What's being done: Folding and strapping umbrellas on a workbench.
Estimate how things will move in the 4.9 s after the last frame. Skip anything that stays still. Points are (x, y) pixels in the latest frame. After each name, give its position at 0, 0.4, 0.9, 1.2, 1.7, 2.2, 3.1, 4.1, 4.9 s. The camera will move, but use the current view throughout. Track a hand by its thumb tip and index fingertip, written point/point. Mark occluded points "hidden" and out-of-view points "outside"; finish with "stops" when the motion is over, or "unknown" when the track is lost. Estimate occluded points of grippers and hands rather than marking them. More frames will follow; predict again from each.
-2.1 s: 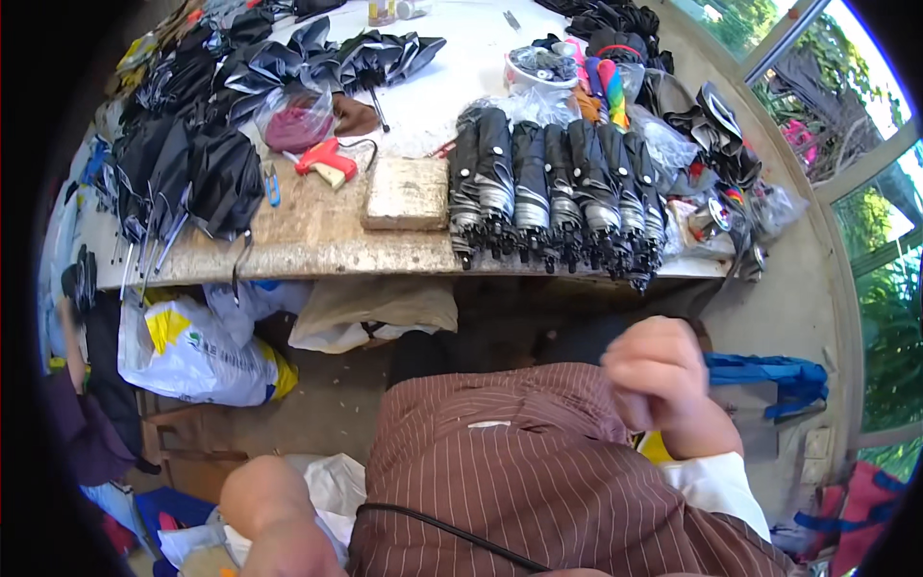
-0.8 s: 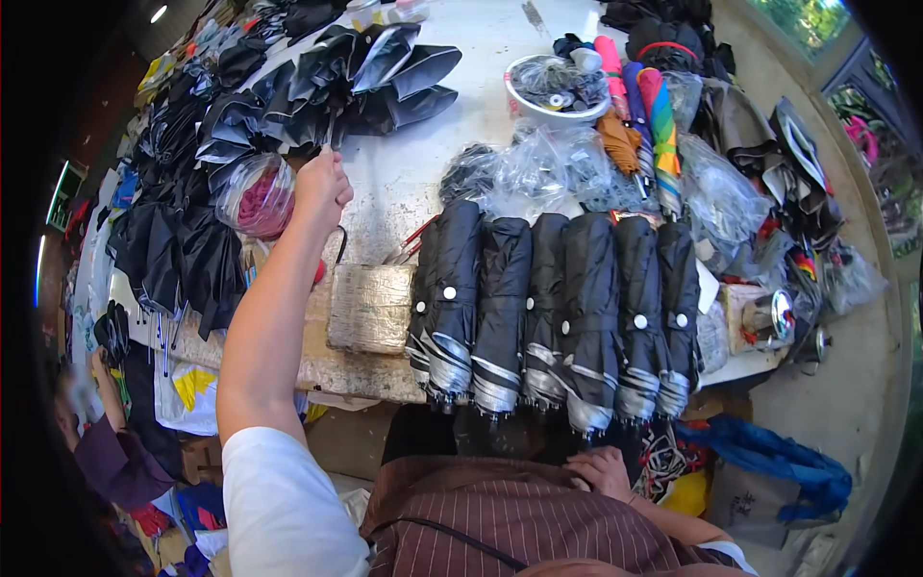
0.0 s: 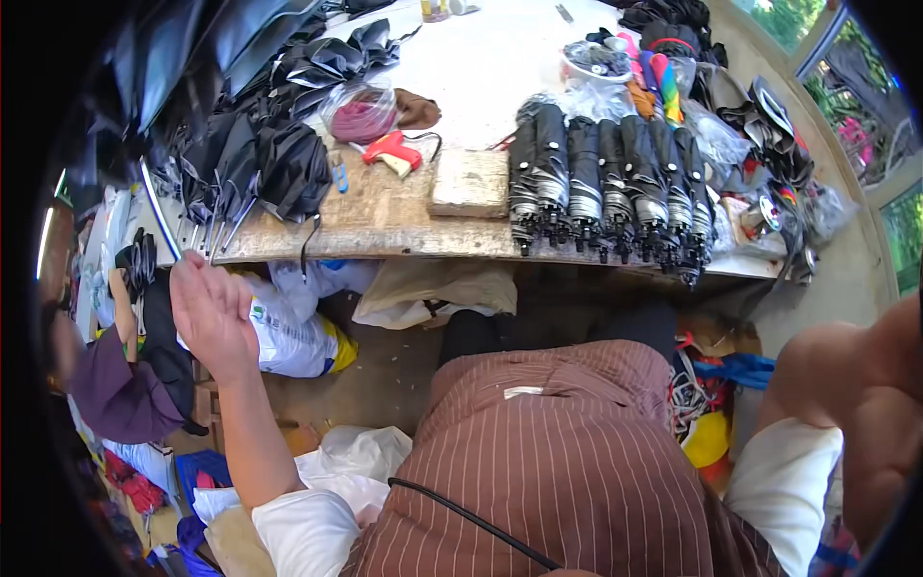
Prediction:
black folding umbrella with silver lining: (159, 79) (112, 151) (574, 17) (596, 50) (430, 134) (556, 153) (635, 237) (662, 248) (640, 170)
left hand: (190, 262)/(208, 250) (189, 295)/(204, 275) (555, 297)/(559, 259) (346, 229)/(381, 181) (370, 178)/(395, 135) (522, 193)/(496, 142) (484, 255)/(480, 200) (527, 344)/(542, 269) (577, 379)/(581, 361)

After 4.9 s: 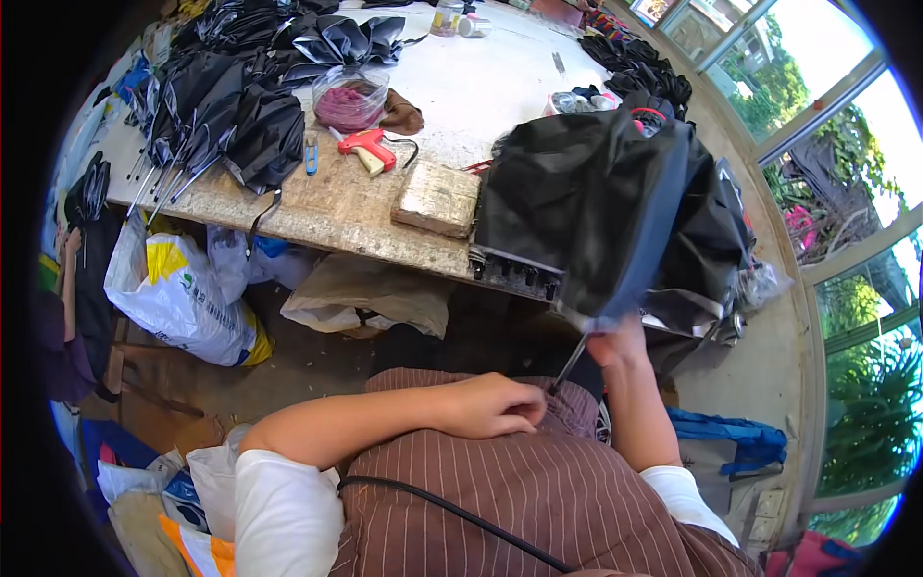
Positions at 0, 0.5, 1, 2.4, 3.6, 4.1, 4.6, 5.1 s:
black folding umbrella with silver lining: (613, 224) (596, 265) (610, 241) (580, 264) (601, 225) (610, 237) (608, 258) (586, 280)
left hand: (528, 401)/(532, 385) (452, 312)/(433, 304) (591, 394)/(598, 295) (502, 320)/(504, 260) (525, 359)/(533, 348) (540, 359)/(554, 336) (510, 373)/(502, 377) (384, 219)/(395, 233)
right hand: (612, 278)/(602, 266) (613, 293)/(615, 277) (621, 273)/(600, 250) (610, 286)/(585, 266) (580, 296)/(583, 299) (594, 297)/(589, 297) (604, 317)/(581, 297) (595, 328)/(598, 295)

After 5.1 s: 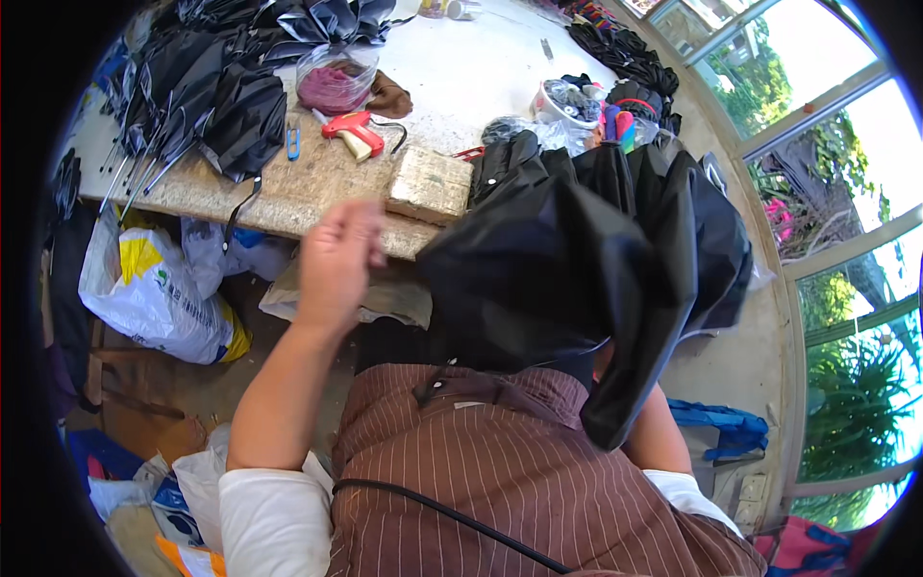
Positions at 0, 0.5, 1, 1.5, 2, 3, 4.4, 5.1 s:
black folding umbrella with silver lining: (584, 274) (550, 251) (504, 302) (490, 303) (510, 214) (502, 229) (424, 247) (394, 298)
left hand: (385, 212)/(397, 227) (477, 298)/(466, 293) (516, 270)/(516, 277) (498, 99)/(509, 155) (421, 372)/(427, 358) (412, 356)/(399, 352) (308, 240)/(357, 187) (381, 314)/(358, 247)
right hand: (595, 323)/(595, 289) (580, 289)/(581, 264) (560, 296)/(556, 271) (556, 290)/(556, 284) (594, 233)/(596, 232) (562, 247)/(568, 241) (455, 323)/(439, 288) (502, 319)/(509, 296)

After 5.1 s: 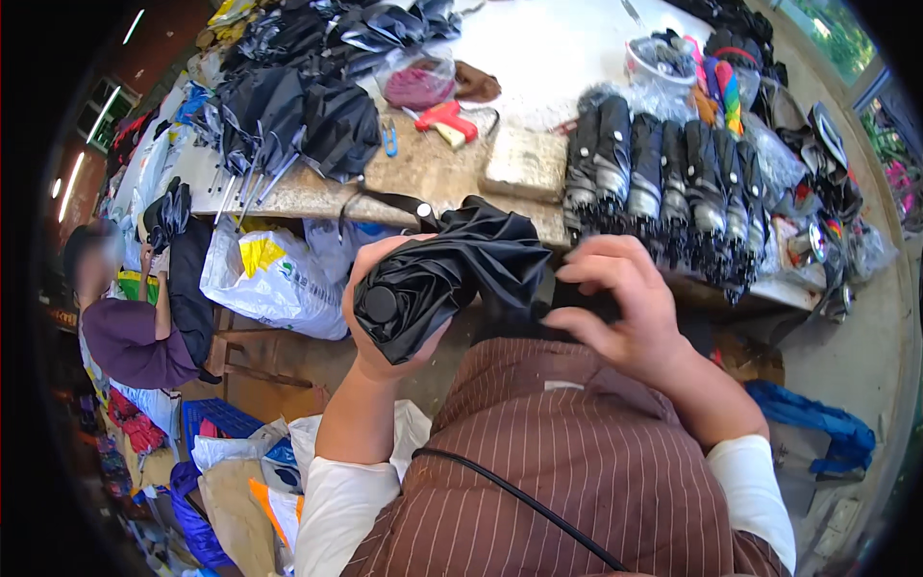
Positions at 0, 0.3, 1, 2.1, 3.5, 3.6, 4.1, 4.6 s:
black folding umbrella with silver lining: (454, 274) (459, 309) (521, 374) (528, 397) (484, 262) (467, 261) (496, 326) (506, 328)
left hand: (446, 288)/(412, 231) (454, 329)/(420, 270) (486, 400)/(485, 365) (505, 435)/(521, 409) (433, 230)/(415, 174) (432, 233)/(409, 190) (477, 314)/(463, 273) (488, 327)/(475, 285)
right hand: (569, 292)/(572, 268) (571, 327)/(581, 307) (595, 361)/(598, 326) (559, 388)/(570, 371) (577, 283)/(577, 281) (584, 274)/(586, 245) (601, 318)/(602, 313) (566, 315)/(578, 290)

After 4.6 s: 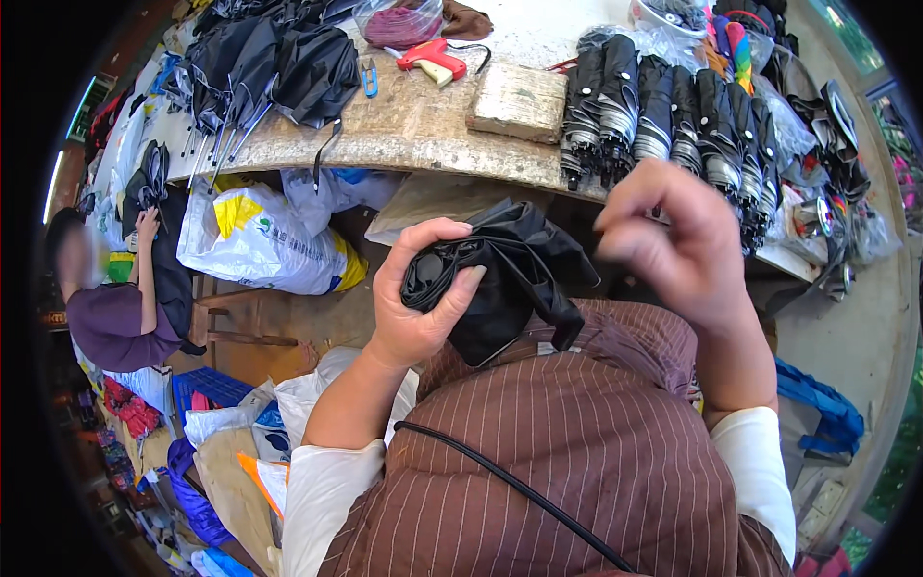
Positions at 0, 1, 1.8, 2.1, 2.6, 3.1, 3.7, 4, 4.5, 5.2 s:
black folding umbrella with silver lining: (498, 281) (534, 204) (519, 244) (515, 163) (425, 167) (368, 218) (467, 236) (458, 234) (456, 233) (441, 244)
left hand: (477, 281)/(461, 232) (500, 76)/outside (504, 87)/outside (481, 154)/(467, 96) (469, 170)/(423, 125) (413, 196)/(335, 130) (398, 172)/(416, 155) (434, 178)/(438, 171) (452, 188)/(447, 178) (449, 198)/(443, 197)
right hand: (572, 269)/(586, 240) (544, 288)/(496, 220) (528, 271)/(533, 224) (548, 242)/(553, 204) (533, 279)/(510, 209) (475, 296)/(484, 332) (508, 180)/(496, 155) (515, 202)/(505, 182) (519, 231)/(507, 219) (512, 280)/(485, 252)

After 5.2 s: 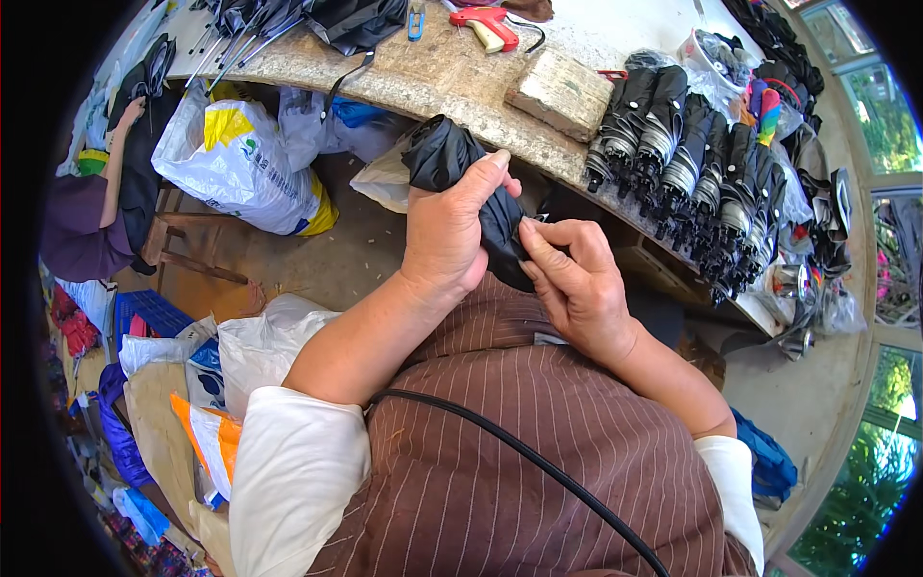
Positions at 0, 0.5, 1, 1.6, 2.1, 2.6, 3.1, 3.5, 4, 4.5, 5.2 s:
black folding umbrella with silver lining: (476, 206) (485, 189) (474, 223) (475, 226) (490, 205) (484, 203) (506, 219) (518, 262) (514, 266) (554, 267) (539, 261)
left hand: (503, 161)/(496, 158) (531, 167)/(513, 139) (500, 207)/(476, 159) (485, 202)/(475, 158) (504, 155)/(492, 146) (498, 157)/(487, 146) (522, 185)/(508, 167) (554, 262)/(541, 221) (568, 278)/(559, 243) (620, 318)/(617, 240) (581, 266)/(574, 217)
right hand: (534, 263)/(521, 228) (547, 293)/(535, 262) (560, 279)/(561, 263) (577, 181)/(552, 171) (538, 211)/(533, 201) (542, 227)/(535, 207) (542, 246)/(544, 235) (548, 307)/(540, 261) (538, 311)/(542, 276) (550, 359)/(544, 297) (550, 328)/(543, 286)

